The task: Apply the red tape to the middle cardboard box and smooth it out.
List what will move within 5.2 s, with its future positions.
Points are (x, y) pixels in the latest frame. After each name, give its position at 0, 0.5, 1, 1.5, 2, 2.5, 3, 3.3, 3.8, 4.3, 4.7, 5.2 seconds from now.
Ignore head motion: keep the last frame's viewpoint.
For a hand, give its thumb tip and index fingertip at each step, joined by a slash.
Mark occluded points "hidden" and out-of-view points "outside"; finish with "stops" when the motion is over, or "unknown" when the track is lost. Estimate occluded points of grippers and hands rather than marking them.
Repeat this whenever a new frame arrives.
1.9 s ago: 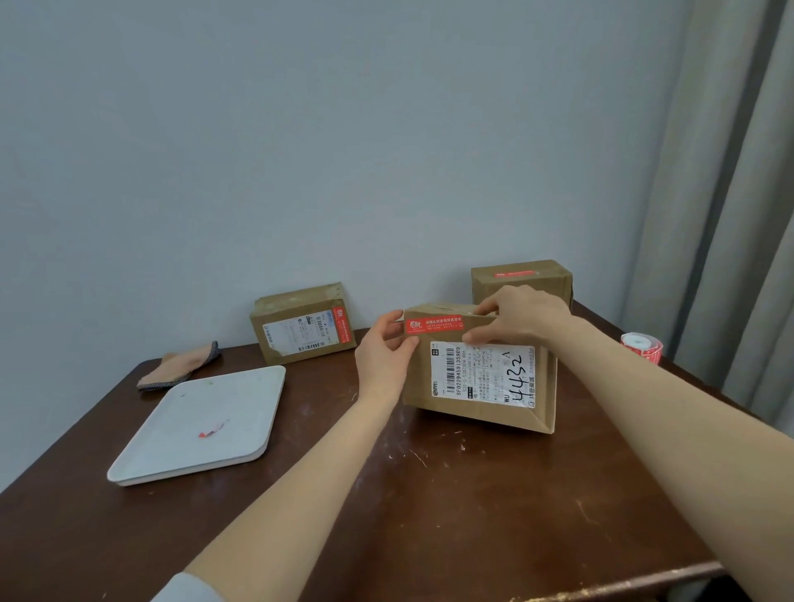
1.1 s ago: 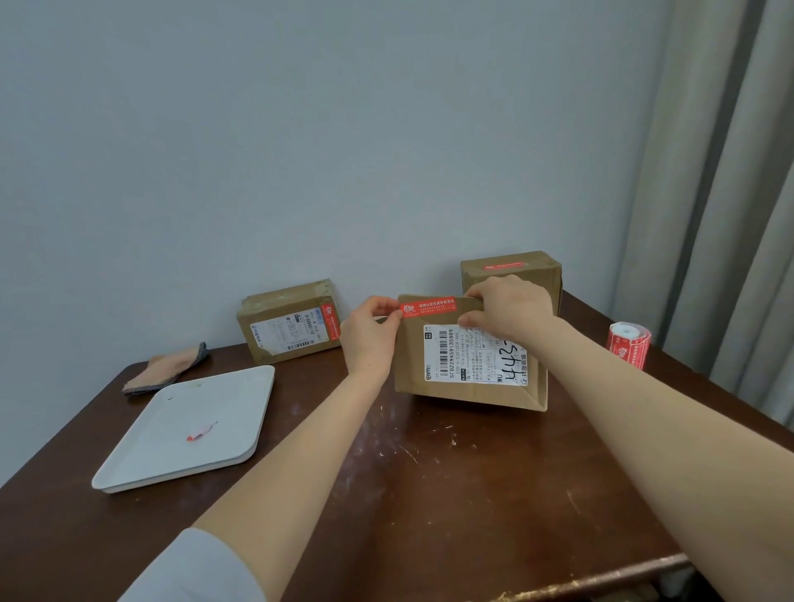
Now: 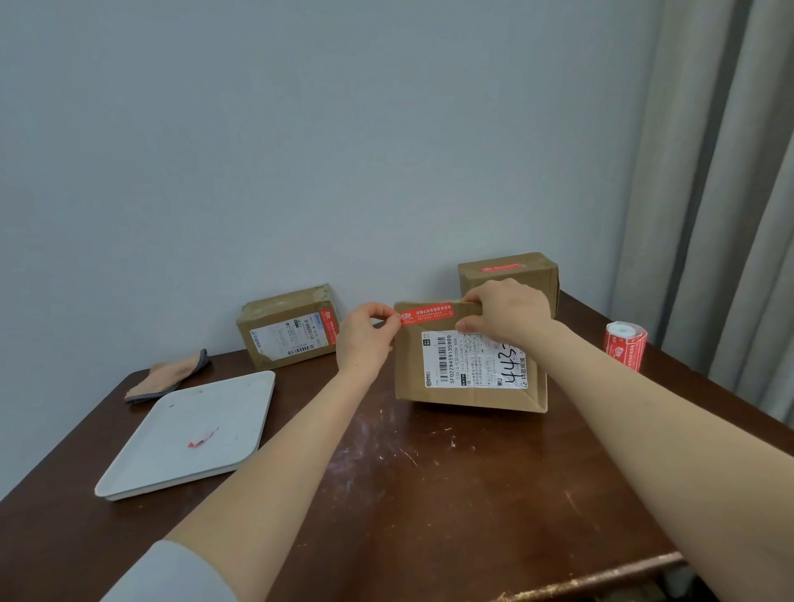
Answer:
left hand: (396, 311)/(395, 315) (404, 315)/(395, 307) (405, 315)/(403, 318) (405, 318)/(401, 320) (407, 317)/(402, 323) (414, 319)/(406, 316) (415, 312)/(412, 320) (418, 313)/(411, 319) (420, 316)/(413, 322) (424, 320)/(415, 327) (417, 322)/(410, 329) (405, 308)/(399, 315)
right hand: (453, 322)/(463, 312) (453, 324)/(464, 311) (454, 325)/(463, 311) (452, 327)/(462, 307) (454, 327)/(463, 309) (453, 328)/(462, 307) (453, 329)/(462, 306) (453, 329)/(462, 306) (454, 327)/(462, 304) (455, 328)/(462, 303) (455, 330)/(462, 305) (472, 357)/(469, 325)

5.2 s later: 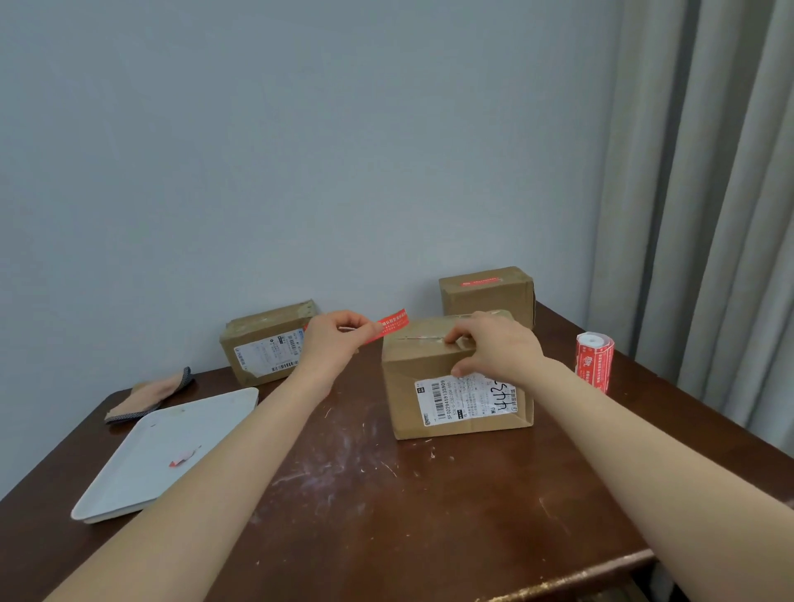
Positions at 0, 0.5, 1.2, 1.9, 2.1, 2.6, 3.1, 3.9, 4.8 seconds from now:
red tape strip: (388, 324) (418, 308) (427, 305) (416, 325) (417, 333) (415, 333) (416, 338) stops
left hand: (382, 323)/(376, 330) (411, 306)/(403, 311) (412, 305)/(408, 304) (401, 320)/(399, 323) (401, 327)/(400, 330) (403, 326)/(388, 312) (404, 330)/(392, 315) (380, 330)/(386, 315) (433, 373)/(425, 327)
right hand: (448, 370)/(445, 338) (437, 280)/(445, 303) (439, 296)/(444, 304) (431, 319)/(447, 329) (430, 325)/(449, 333) (436, 328)/(453, 329) (435, 335)/(451, 329) (457, 316)/(450, 314) (427, 368)/(419, 327)

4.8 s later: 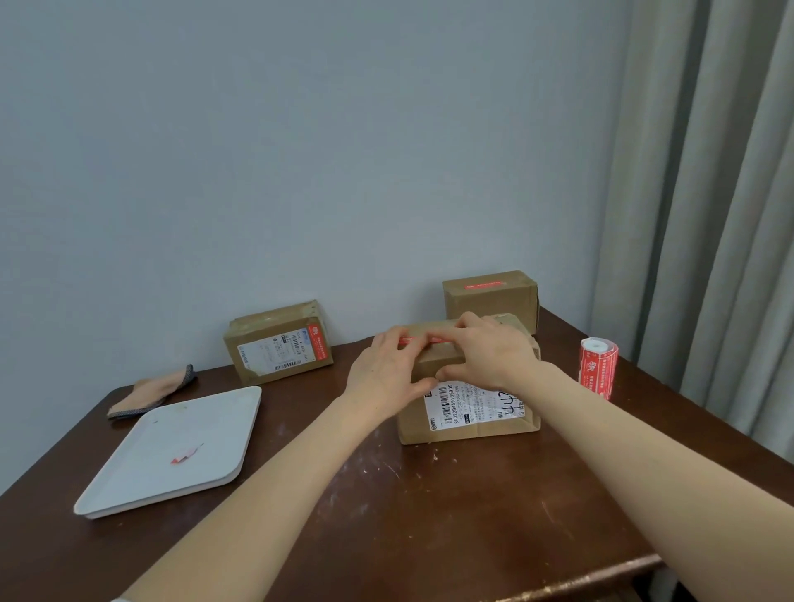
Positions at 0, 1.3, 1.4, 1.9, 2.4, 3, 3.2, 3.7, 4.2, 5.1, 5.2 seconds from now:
cardboard box marked 4432: (469, 381) (469, 381) (469, 381) (469, 381) (469, 381) (469, 381) (469, 381) (469, 381) (463, 379) (428, 320) (414, 323)
left hand: (438, 375)/(430, 329) (431, 377)/(406, 329) (431, 378)/(404, 330) (435, 379)/(424, 330) (432, 377)/(405, 326) (427, 373)/(413, 329) (426, 373)/(407, 332) (440, 377)/(426, 327) (418, 371)/(392, 346) (366, 321)/(374, 308) (357, 324)/(362, 314)
right hand: (431, 369)/(424, 329) (434, 382)/(452, 340) (435, 382)/(453, 340) (428, 384)/(426, 334) (437, 382)/(455, 339) (435, 376)/(434, 338) (438, 378)/(450, 345) (426, 380)/(427, 332) (458, 372)/(500, 289) (482, 311)/(479, 299) (478, 318)/(468, 297)

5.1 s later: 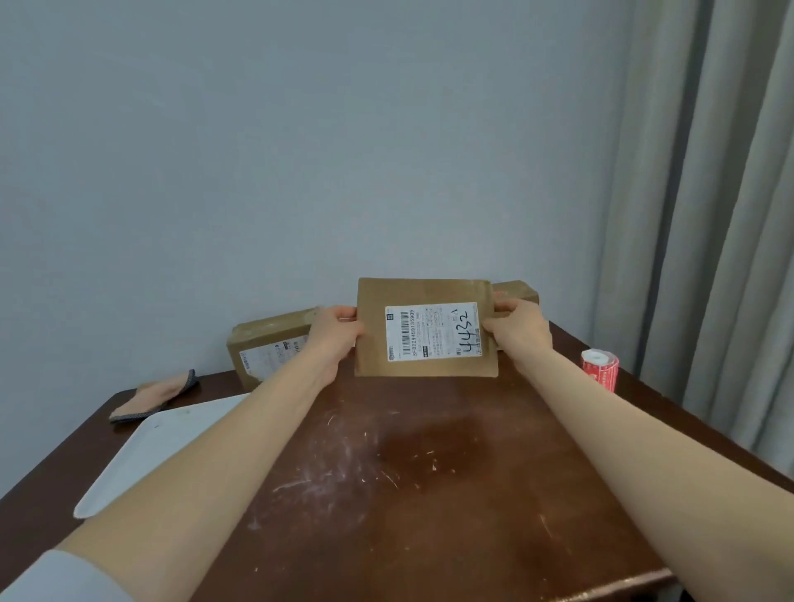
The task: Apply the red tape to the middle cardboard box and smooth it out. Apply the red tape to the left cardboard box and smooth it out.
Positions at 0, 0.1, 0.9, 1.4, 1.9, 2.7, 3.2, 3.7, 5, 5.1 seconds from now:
cardboard box marked 4432: (427, 328) (413, 330) (400, 321) (402, 303) stops
smaller cardboard box with white and blue label: (273, 348) (273, 348) (273, 348) (286, 344) (282, 345) (348, 354) (430, 377) (422, 386) (406, 372) (410, 373)
red tape strip: (319, 348) (319, 348) (319, 348) (317, 348) (320, 354) (406, 359) (483, 391) (473, 398) (431, 318) (430, 315)
left hand: (367, 329)/(374, 316) (357, 332)/(363, 322) (370, 345)/(369, 330) (267, 323)/(247, 311) (250, 331)/(241, 343) (293, 311)/(285, 324) (365, 343)/(361, 343) (359, 356)/(355, 345) (410, 339)/(398, 325) (410, 340)/(401, 331)
right hand: (481, 319)/(478, 307) (477, 326)/(467, 305) (427, 340)/(450, 320) (318, 323)/(329, 308) (285, 335)/(307, 328) (405, 301)/(411, 321) (482, 345)/(490, 353) (464, 344)/(475, 339) (455, 335)/(458, 331) (454, 330)/(453, 327)

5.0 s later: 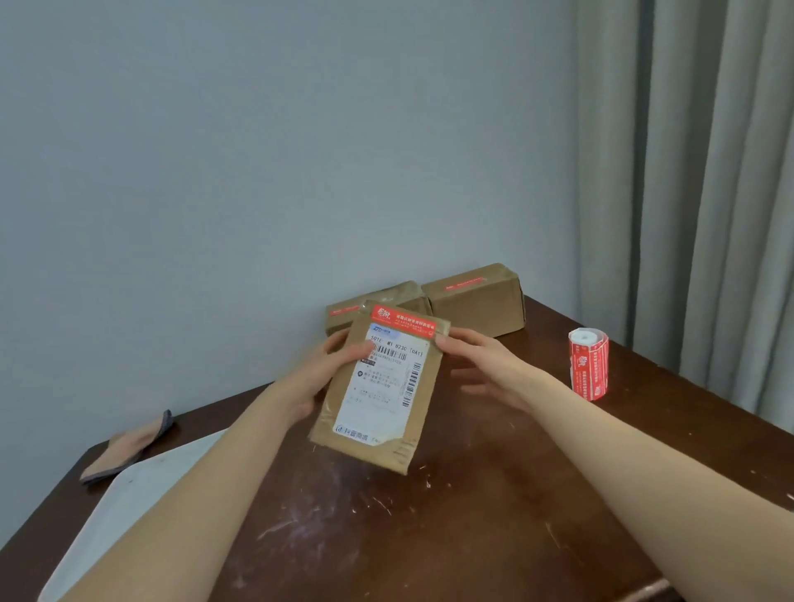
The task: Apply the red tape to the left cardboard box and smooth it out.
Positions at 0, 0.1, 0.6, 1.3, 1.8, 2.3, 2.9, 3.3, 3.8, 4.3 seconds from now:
smaller cardboard box with white and blue label: (382, 386) (387, 387) (398, 392) stops
left hand: (380, 351)/(369, 335) (380, 352)/(372, 341) (369, 324)/(370, 303) (367, 322)/(366, 316) (366, 321)/(369, 327) (369, 321)/(369, 326) (381, 320)/(375, 324) (387, 323)/(376, 316) (382, 325)/(380, 326) (382, 329)/(380, 330)
right hand: (430, 339)/(436, 331) (427, 334)/(428, 328) (429, 334)/(431, 319) stops

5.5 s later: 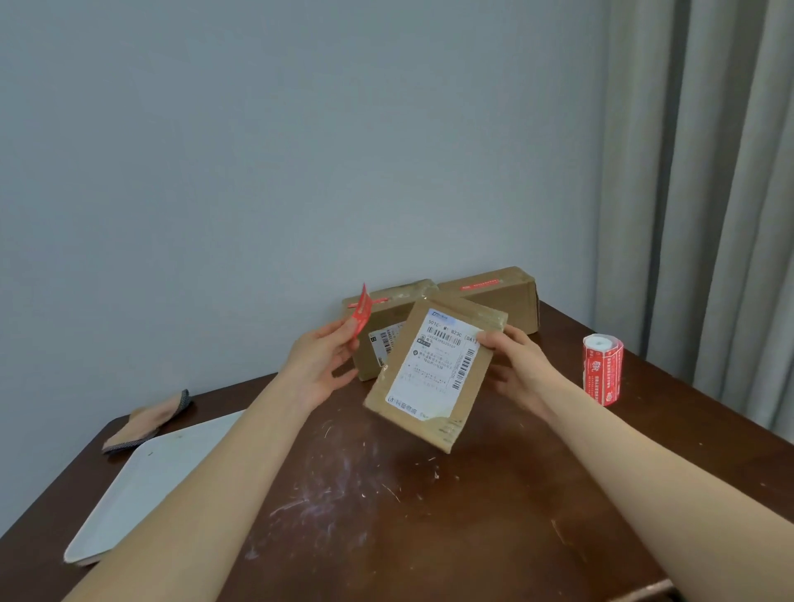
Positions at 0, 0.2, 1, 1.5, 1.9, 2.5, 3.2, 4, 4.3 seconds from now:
smaller cardboard box with white and blue label: (437, 370) (434, 366) (436, 393) stops
red tape strip: (362, 310) (355, 331) (393, 338) (405, 328) (411, 323) (405, 328) (413, 338) (421, 355) (421, 356)
left hand: (361, 324)/(360, 321) (359, 343)/(356, 344) (387, 344)/(388, 345) (390, 329)/(391, 331) (396, 321)/(395, 323) (395, 335)/(393, 329) (399, 338)/(399, 328) (408, 356)/(397, 341) (409, 357)/(398, 340)
right hand: (472, 341)/(479, 327) (475, 355)/(482, 337) (486, 343)/(485, 363) (460, 302)/(471, 315) (425, 322)/(432, 328) (423, 323)/(429, 331) (430, 332)/(439, 340) (439, 346)/(456, 348) (441, 347)/(457, 351)

